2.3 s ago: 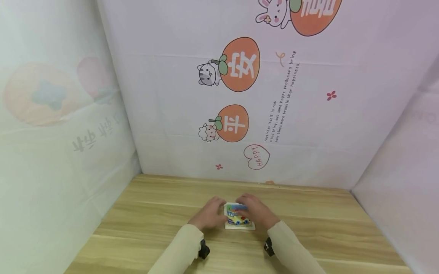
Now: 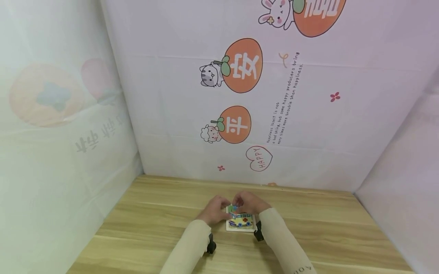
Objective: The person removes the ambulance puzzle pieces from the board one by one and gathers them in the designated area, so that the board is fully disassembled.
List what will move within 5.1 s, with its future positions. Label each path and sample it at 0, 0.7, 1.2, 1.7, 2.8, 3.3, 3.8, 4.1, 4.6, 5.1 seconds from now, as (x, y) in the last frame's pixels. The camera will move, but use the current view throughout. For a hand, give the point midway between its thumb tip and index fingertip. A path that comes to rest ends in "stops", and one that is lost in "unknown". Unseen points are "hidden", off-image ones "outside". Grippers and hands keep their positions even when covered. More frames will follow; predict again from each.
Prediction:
green corner puzzle piece: (232, 209) (232, 208) (251, 203) (272, 204) (274, 211) hidden hidden hidden hidden hidden
right hand: (239, 210) (239, 205) (258, 199) (279, 202) (278, 205) (259, 206) (246, 212) stops

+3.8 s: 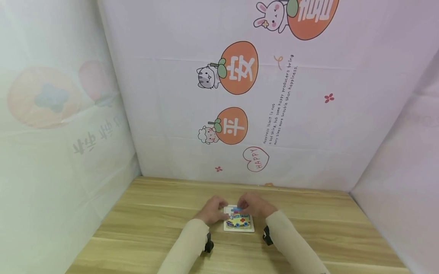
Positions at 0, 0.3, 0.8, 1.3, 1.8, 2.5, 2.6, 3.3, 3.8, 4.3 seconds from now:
blue and red edge puzzle piece: (237, 209) (237, 210) (237, 210) (237, 210) (237, 209) (239, 206) (240, 205) (272, 204) (287, 208) (290, 211)
right hand: (243, 212) (242, 213) (242, 214) (244, 212) (244, 211) (246, 204) (247, 204) (277, 203) (292, 207) (296, 209)

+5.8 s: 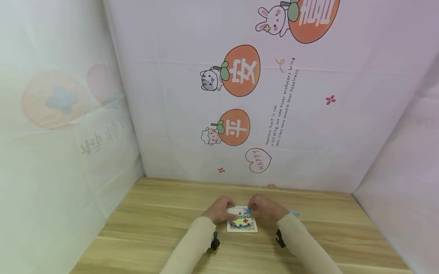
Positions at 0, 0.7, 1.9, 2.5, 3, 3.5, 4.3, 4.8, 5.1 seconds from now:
blue corner puzzle piece: (248, 212) (248, 212) (247, 210) (249, 208) (271, 207) (304, 204) (310, 215) stops
left hand: (240, 212) (246, 214) (250, 215) (250, 214) (250, 215) (250, 215) (250, 214) (250, 213) (246, 210)
right hand: (254, 213) (254, 215) (254, 209) (256, 207) (276, 205) (308, 202) (316, 212) (312, 209) (296, 205)

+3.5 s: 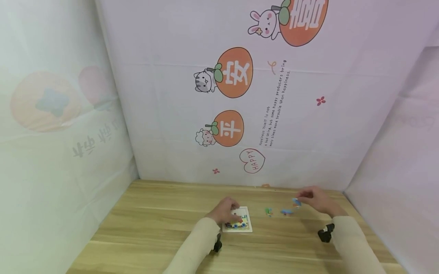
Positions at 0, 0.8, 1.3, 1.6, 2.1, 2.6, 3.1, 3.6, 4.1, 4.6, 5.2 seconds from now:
blue corner puzzle piece: (297, 202) (303, 213) stops
ambulance windshield puzzle piece: hidden hidden hidden hidden (227, 218) (227, 218) (227, 217) (228, 217) (229, 216) (247, 211) (272, 218)
left hand: (245, 214) (245, 214) (245, 213) (240, 210) (231, 213) (232, 216) stops
right hand: (301, 200) (309, 210) (305, 207) (290, 204) (256, 210) (236, 217) (235, 221) (235, 218) (236, 214) (254, 209) (279, 216)

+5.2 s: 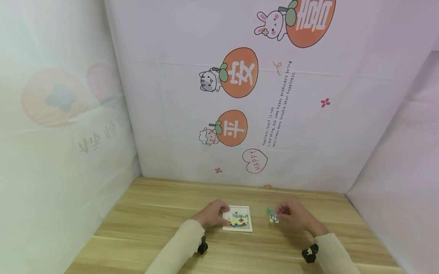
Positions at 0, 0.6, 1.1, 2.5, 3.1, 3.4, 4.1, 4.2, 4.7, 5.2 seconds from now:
yellow center puzzle piece with window: (236, 218) (236, 218) (236, 218) (236, 218) (236, 217) (237, 216) (240, 216) (243, 215) (267, 215) (289, 217)
right hand: (281, 216) (282, 221) (277, 218) (242, 215) (243, 216) (243, 214) (245, 208) (248, 208) (271, 207) (293, 210)

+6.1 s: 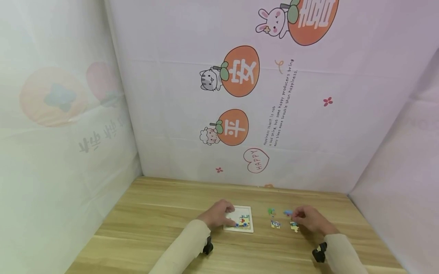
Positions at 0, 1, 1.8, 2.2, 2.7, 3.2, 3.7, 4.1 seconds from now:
yellow puzzle piece with red cross: (245, 219) (245, 219) (245, 219) (245, 218) (245, 218) (245, 217) (254, 214) (278, 214)
left hand: (239, 218) (239, 218) (242, 219) (248, 220) stops
right hand: (298, 220) (260, 213) (251, 219) (251, 218) (251, 216) (250, 212) (259, 209) (281, 209)

